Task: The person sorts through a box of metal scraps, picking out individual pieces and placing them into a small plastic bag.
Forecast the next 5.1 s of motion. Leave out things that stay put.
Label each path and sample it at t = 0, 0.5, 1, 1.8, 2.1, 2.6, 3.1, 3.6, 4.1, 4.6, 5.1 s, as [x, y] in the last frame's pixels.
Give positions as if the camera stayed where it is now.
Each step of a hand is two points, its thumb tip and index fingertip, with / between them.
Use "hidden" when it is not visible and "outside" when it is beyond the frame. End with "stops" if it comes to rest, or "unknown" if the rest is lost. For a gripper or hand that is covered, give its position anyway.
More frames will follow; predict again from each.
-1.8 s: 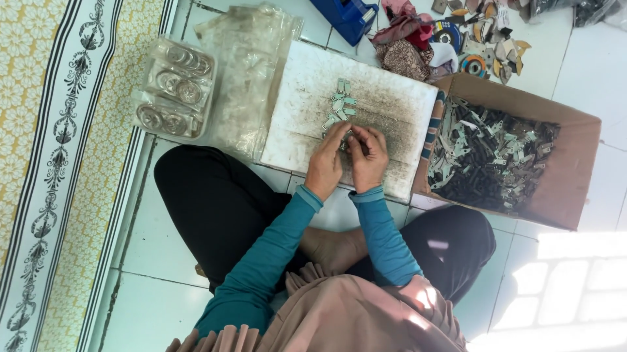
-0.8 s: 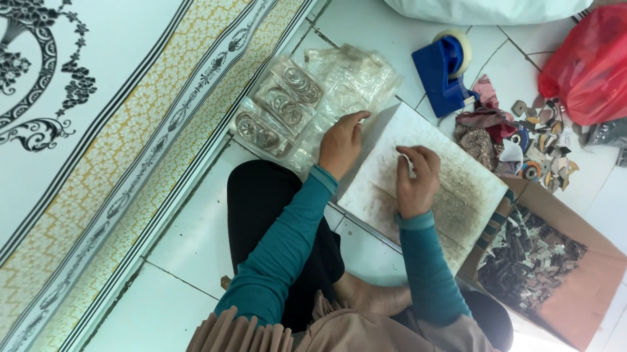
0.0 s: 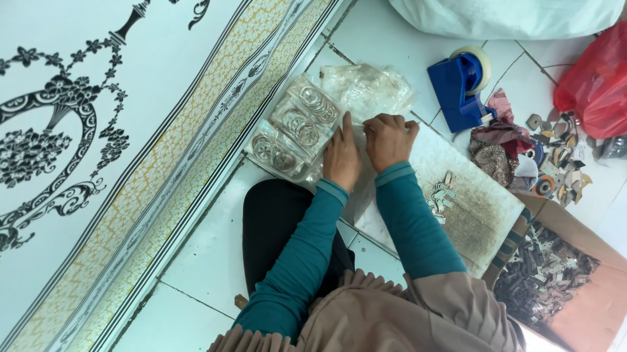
small clear plastic bag: [361, 161] [420, 158] [390, 235] outside outside [403, 300] [406, 306] [418, 326] [393, 307] [414, 303] [405, 281]
bunch of small flat metal pieces: [440, 198] [440, 198] [440, 198] [440, 198] [440, 198] [440, 198] [440, 198] [440, 198] [418, 194] [414, 196] [419, 194]
left hand: [354, 148]/[344, 116] [390, 163]/[388, 164] [387, 226]/[377, 233] outside outside [372, 272]/[371, 261] [433, 326]/[430, 311] [393, 304]/[410, 288] [385, 291]/[398, 283] [412, 268]/[419, 286] [402, 246]/[417, 245]
right hand: [370, 127]/[368, 126] [472, 139]/[490, 121] [425, 248]/[429, 238] [411, 291]/[395, 273] [393, 297]/[361, 299] [443, 305]/[440, 300] [416, 313]/[424, 319] [447, 318]/[443, 316] [409, 194]/[430, 169] [407, 217]/[411, 200] [430, 212]/[429, 196]

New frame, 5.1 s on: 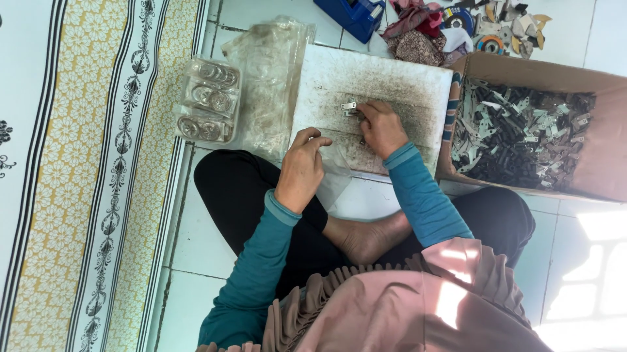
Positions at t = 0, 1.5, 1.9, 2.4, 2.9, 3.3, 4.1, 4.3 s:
small clear plastic bag: [333, 178] [383, 118] [376, 118] [377, 90] [383, 90] [382, 91] [379, 107] [382, 95]
bunch of small flat metal pieces: [352, 109] hidden hidden hidden hidden hidden [392, 66] [384, 85]
left hand: [314, 147]/[329, 141] [357, 93]/[378, 77] [351, 88]/[376, 61] [353, 76]/[366, 50] [356, 75]/[369, 49] [358, 78]/[371, 51] [365, 71]/[388, 40] [354, 71]/[381, 33]
right hand: [365, 119]/[357, 105] [425, 80]/[416, 66] [377, 118]/[378, 106] [371, 144]/[370, 129] [377, 136]/[374, 130] [387, 124]/[387, 121] [393, 67]/[389, 36] [407, 53]/[403, 38]

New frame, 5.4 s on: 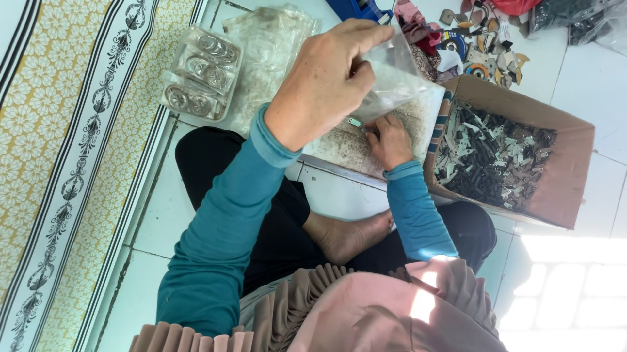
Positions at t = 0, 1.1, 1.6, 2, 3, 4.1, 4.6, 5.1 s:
small clear plastic bag: [394, 80] [367, 78] [373, 77] [364, 71] [396, 120] [366, 194] [362, 183] [375, 150]
bunch of small flat metal pieces: [364, 125] hidden [400, 59] [376, 85] [346, 117] [351, 142] [348, 142] [378, 110]
left hand: [364, 61]/[389, 26] [345, 63]/[361, 30] [353, 61]/[372, 29] [353, 61]/[367, 31] [309, 126]/[315, 117] [353, 147]/[356, 144] [355, 144]/[353, 145] [386, 109]/[380, 99]
right hand: [369, 135]/[371, 127] [356, 130]/[358, 126] [397, 57]/[402, 51] [364, 81]/[368, 74] [451, 122]/[449, 122] [375, 251]/[392, 224] [376, 240]/[391, 218] [370, 204]/[380, 197]

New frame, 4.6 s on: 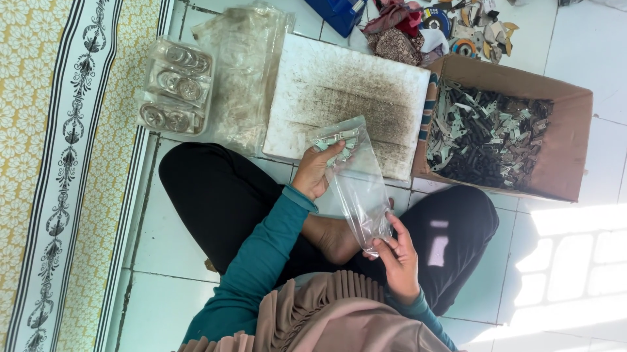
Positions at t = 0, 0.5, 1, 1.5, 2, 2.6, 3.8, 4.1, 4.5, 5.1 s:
small clear plastic bag: [356, 184] [366, 147] [356, 141] [368, 146] [362, 135] [356, 137] [358, 136] [359, 126] stops
bunch of small flat metal pieces: [337, 143] [364, 105] [364, 110] [367, 111] [365, 110] stops
left hand: [343, 144]/[342, 145] [373, 103]/[366, 92] [326, 107]/[331, 93] [355, 157]/[349, 136] [345, 150]/[345, 133] [327, 144]/[334, 132] [344, 166]/[352, 158] [340, 151]/[346, 145] [337, 143]/[339, 120] [367, 160]/[364, 124]
right hand: [376, 241]/[389, 215] [366, 203]/[376, 195] [348, 216]/[347, 215] [385, 242]/[368, 241] [376, 142]/[385, 142] [382, 149]/[378, 140] [369, 177]/[365, 168] [382, 153]/[379, 159] [376, 136]/[379, 131] [376, 130]/[380, 110]

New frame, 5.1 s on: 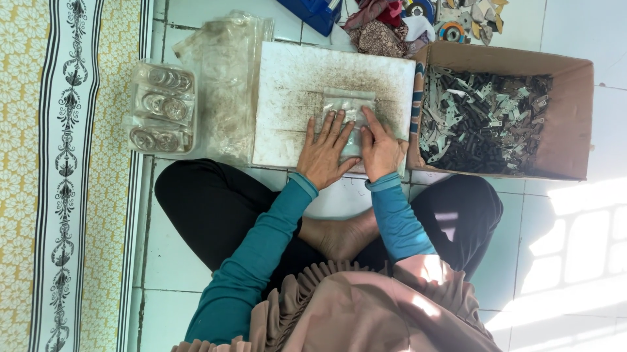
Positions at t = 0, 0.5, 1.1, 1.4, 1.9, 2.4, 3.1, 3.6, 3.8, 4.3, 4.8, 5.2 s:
left hand: [360, 158]/[353, 122] [350, 155]/[352, 125] [356, 171]/[362, 141] [355, 172]/[360, 144] [326, 148]/[322, 124] [325, 151]/[327, 126] [347, 174]/[350, 141] [346, 173]/[348, 141] [345, 171]/[348, 141] [335, 149]/[338, 140] [350, 155]/[357, 134] [344, 153]/[346, 129]
right hand: [365, 127]/[366, 106] [365, 127]/[365, 103] [366, 142]/[378, 116] [363, 144]/[371, 118] [374, 142]/[381, 121] [369, 160]/[366, 137] [360, 169]/[359, 140] [359, 166]/[352, 140] [357, 164]/[354, 142] [363, 146]/[362, 146] [358, 139]/[363, 145] [360, 137]/[373, 145]

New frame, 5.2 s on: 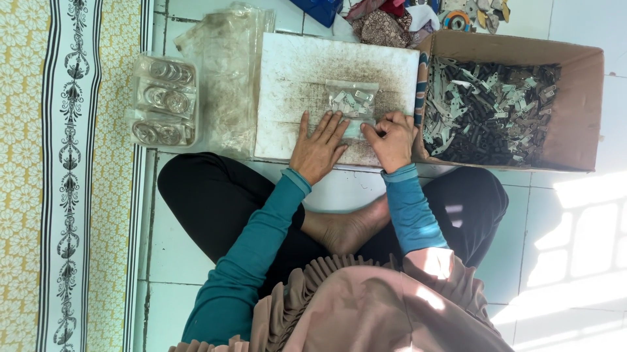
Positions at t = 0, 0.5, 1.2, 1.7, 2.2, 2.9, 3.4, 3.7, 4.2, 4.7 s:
small clear plastic bag: [352, 109] [350, 108] [349, 99] [351, 97] [352, 100] [350, 100] [350, 100] [347, 102] [352, 97] [352, 96]
strip of clear tape: hidden hidden hidden hidden hidden outside [334, 8] [339, 32] [357, 67] [354, 96]
left hand: [348, 145]/[350, 120] [346, 139]/[348, 123] [333, 109]/[330, 88] [361, 130]/[365, 99] [354, 129]/[361, 99] [351, 128]/[361, 99] [351, 129]/[361, 99] [352, 129]/[362, 99] [353, 126]/[361, 98] [355, 124]/[359, 99]
right hand: [364, 128]/[377, 137] [356, 139]/[362, 123] [362, 101]/[366, 98] [372, 91]/[381, 81] outside outside [339, 7]/[342, 12] [346, 19]/[347, 21] [358, 58]/[360, 60] [356, 94]/[359, 88]

